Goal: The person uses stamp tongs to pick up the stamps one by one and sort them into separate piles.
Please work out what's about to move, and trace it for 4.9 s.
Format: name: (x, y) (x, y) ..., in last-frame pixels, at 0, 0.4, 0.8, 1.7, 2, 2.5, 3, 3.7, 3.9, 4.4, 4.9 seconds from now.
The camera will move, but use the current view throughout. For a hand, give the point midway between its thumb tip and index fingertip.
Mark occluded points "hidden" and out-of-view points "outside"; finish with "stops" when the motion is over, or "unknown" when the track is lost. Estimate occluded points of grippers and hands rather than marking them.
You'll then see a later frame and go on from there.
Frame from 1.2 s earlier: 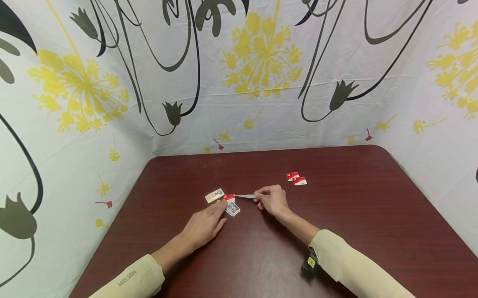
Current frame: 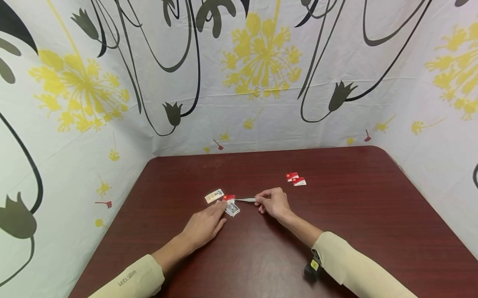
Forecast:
metal stamp tongs: (249, 199) (249, 199) (250, 196) (265, 188) (273, 188) (296, 188) (321, 189) (328, 189) stops
red and white stamp: (229, 199) (228, 198) (230, 196) (244, 186) (252, 186) (273, 185) (297, 184) (304, 186) stops
right hand: (260, 199) (259, 198) (261, 196) (277, 188) (286, 187) (309, 188) (334, 189) (341, 189) stops

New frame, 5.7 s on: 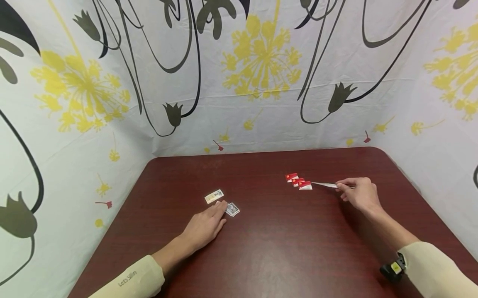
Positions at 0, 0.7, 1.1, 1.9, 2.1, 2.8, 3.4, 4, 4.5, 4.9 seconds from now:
metal stamp tongs: (328, 185) (324, 180) (307, 184) (273, 201) (268, 202) (258, 206) (256, 210) stops
left hand: (230, 212) (229, 209) (228, 206) (227, 200) (229, 199) (231, 200) stops
right hand: (342, 184) (338, 180) (320, 184) (287, 201) (282, 202) (271, 205) (269, 210) stops

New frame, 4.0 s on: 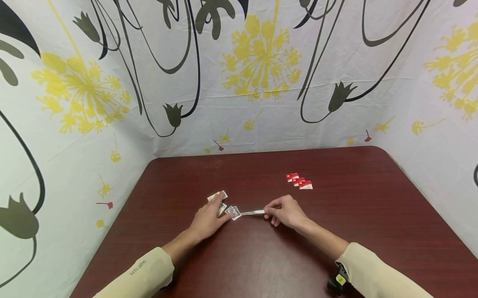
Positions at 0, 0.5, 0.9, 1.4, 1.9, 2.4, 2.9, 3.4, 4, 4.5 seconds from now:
metal stamp tongs: (255, 213) (255, 211) (253, 210) (252, 209) (251, 205) (247, 203) (250, 205) (253, 205) (257, 209) (257, 211)
right hand: (268, 212) (267, 210) (266, 208) (265, 208) (264, 205) (261, 202) (262, 203) (266, 203) (270, 206) (269, 209)

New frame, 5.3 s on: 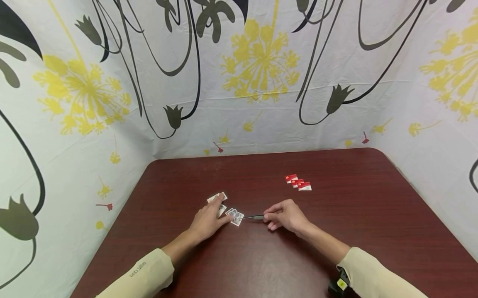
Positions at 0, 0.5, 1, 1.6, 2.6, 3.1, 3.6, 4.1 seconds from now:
metal stamp tongs: (256, 218) (258, 217) (258, 218) (257, 216) (256, 214) (260, 213) (266, 213) (279, 209)
gray stamp with white border: (238, 219) (238, 218) (237, 219) (237, 218) (237, 215) (240, 214) (246, 214) (259, 210)
right hand: (268, 216) (269, 218) (270, 218) (270, 216) (270, 214) (273, 213) (279, 212) (292, 209)

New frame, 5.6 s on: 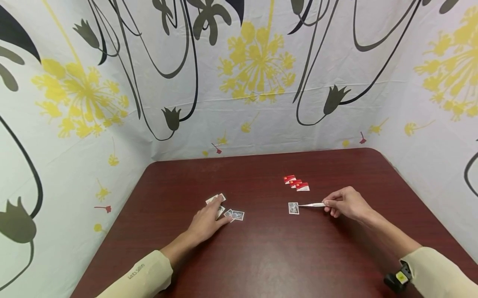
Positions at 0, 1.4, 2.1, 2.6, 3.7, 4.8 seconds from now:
metal stamp tongs: (314, 204) (317, 202) (315, 202) (317, 197) (291, 203) (264, 213)
right hand: (328, 205) (330, 202) (329, 202) (332, 197) (307, 204) (277, 211)

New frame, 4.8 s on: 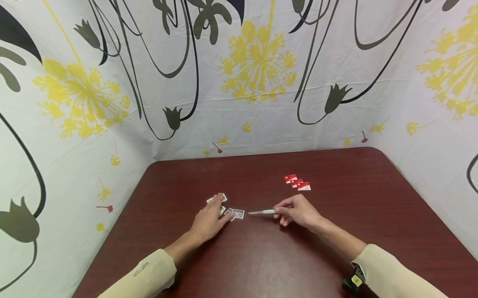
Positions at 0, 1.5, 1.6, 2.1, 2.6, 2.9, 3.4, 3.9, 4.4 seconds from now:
metal stamp tongs: (265, 212) (258, 210) (258, 210) (258, 210) (260, 213) (259, 216) (257, 219) stops
right hand: (277, 210) (270, 209) (270, 208) (271, 208) (272, 212) (272, 214) (269, 217) stops

